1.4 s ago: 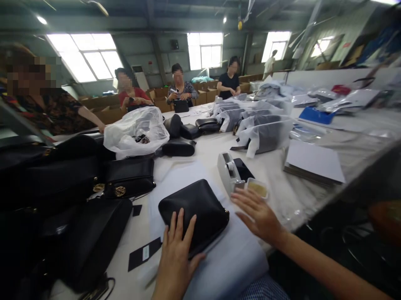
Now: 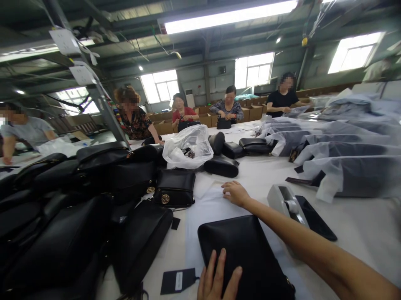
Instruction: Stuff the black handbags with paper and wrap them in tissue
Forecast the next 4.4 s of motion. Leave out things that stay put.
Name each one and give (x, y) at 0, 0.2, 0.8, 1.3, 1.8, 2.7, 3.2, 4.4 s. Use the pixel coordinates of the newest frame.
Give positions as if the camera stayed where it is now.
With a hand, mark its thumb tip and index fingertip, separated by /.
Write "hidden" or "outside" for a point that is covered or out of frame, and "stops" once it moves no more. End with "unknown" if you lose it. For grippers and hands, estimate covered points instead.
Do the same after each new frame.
black leather handbag: hidden (243, 258) (246, 273) (251, 283) (245, 270) (248, 285) (243, 274) (244, 269)
large white tissue sheet: (216, 208) (216, 207) (231, 214) (235, 245) (237, 245) outside (241, 271) (241, 263)
right hand: (225, 195)/(224, 196) (227, 194)/(226, 192) (253, 226)/(240, 216) (275, 268)/(253, 258) outside outside (265, 291)/(255, 250) (251, 242)/(252, 240)

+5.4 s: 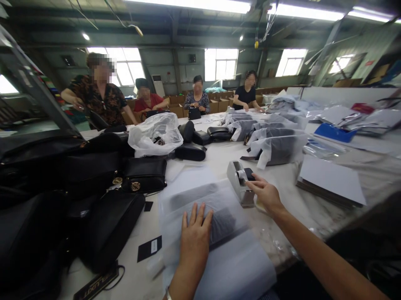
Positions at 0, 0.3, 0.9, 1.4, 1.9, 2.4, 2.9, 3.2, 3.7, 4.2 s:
clear tape strip: hidden (252, 193) (255, 202) (215, 191) stops
clear tape strip: hidden hidden hidden hidden hidden hidden (253, 195) (254, 195) (240, 201) (184, 204)
left hand: (205, 223)/(212, 211) (206, 222)/(212, 211) (206, 223)/(212, 211) (204, 223)/(212, 211) (204, 222)/(212, 210) (204, 222)/(212, 211) (204, 222)/(212, 211) (205, 222)/(212, 211) (195, 215)/(200, 199) (180, 210)/(177, 191)
right hand: (246, 182)/(245, 183) (256, 196)/(253, 195) (258, 205)/(256, 207) (216, 196)/(220, 198) (217, 179)/(219, 175) (246, 184)/(246, 190) (255, 198)/(251, 200) (252, 199)/(253, 205) (248, 202)/(240, 204) (187, 208)/(191, 205)

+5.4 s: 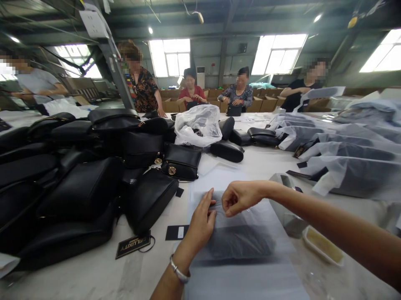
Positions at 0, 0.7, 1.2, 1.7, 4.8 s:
black leather handbag: (233, 232) (228, 227) (234, 227) (226, 225) (233, 193)
large white tissue sheet: (233, 228) (227, 225) (235, 224) (227, 221) (233, 191)
left hand: (214, 212)/(213, 190) (213, 212)/(213, 191) (214, 210)/(214, 191) (214, 212)/(214, 190) (231, 209)/(211, 187)
right hand: (230, 217)/(229, 216) (269, 209)/(261, 248) unknown

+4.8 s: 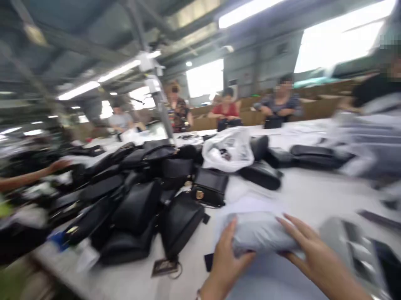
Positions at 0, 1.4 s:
black leather handbag: (260, 233) outside
large white tissue sheet: (260, 231) outside
left hand: (256, 253)/(236, 219) (295, 253)/(301, 242)
right hand: (275, 241)/(273, 220) outside

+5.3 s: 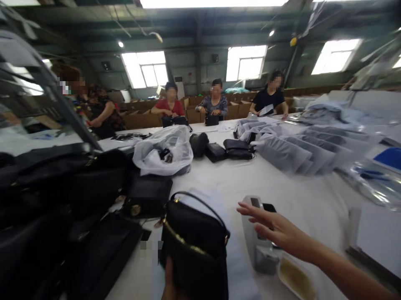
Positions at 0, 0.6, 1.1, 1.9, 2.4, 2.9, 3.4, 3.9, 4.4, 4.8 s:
black handbag with gold zipper: (195, 246) (204, 276) (201, 287) (200, 293) (205, 287) (201, 299) (201, 299) outside stops
left hand: (179, 250)/(192, 246) outside outside outside (125, 283)/(128, 278) outside outside outside outside outside
right hand: (253, 225)/(239, 204) (233, 283)/(229, 249) outside/(236, 291) outside outside outside outside outside outside outside

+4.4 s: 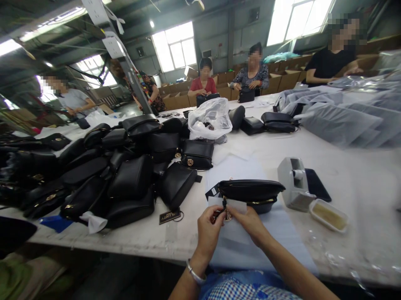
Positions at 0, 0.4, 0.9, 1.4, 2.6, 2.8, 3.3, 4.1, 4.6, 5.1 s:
small white tissue piece: (231, 208) (228, 212) (224, 213) (226, 222) (222, 209) (219, 208) (219, 223) (223, 213) stops
clear tape strip: hidden hidden hidden hidden hidden hidden hidden hidden (310, 200) (305, 210)
left hand: (225, 212)/(224, 209) (211, 205)/(207, 199) (222, 212)/(223, 214) (224, 214)/(223, 221) (214, 220)/(214, 203) (214, 221)/(215, 202) (219, 215)/(225, 222) (228, 214)/(225, 215) stops
right hand: (227, 206)/(225, 204) (226, 209)/(224, 206) (231, 212)/(227, 211) (230, 217)/(224, 213) (220, 209)/(223, 223) (221, 210)/(218, 220) (225, 208)/(226, 223) (307, 184)/(303, 187) (310, 205)/(304, 204) (303, 209)/(301, 213)

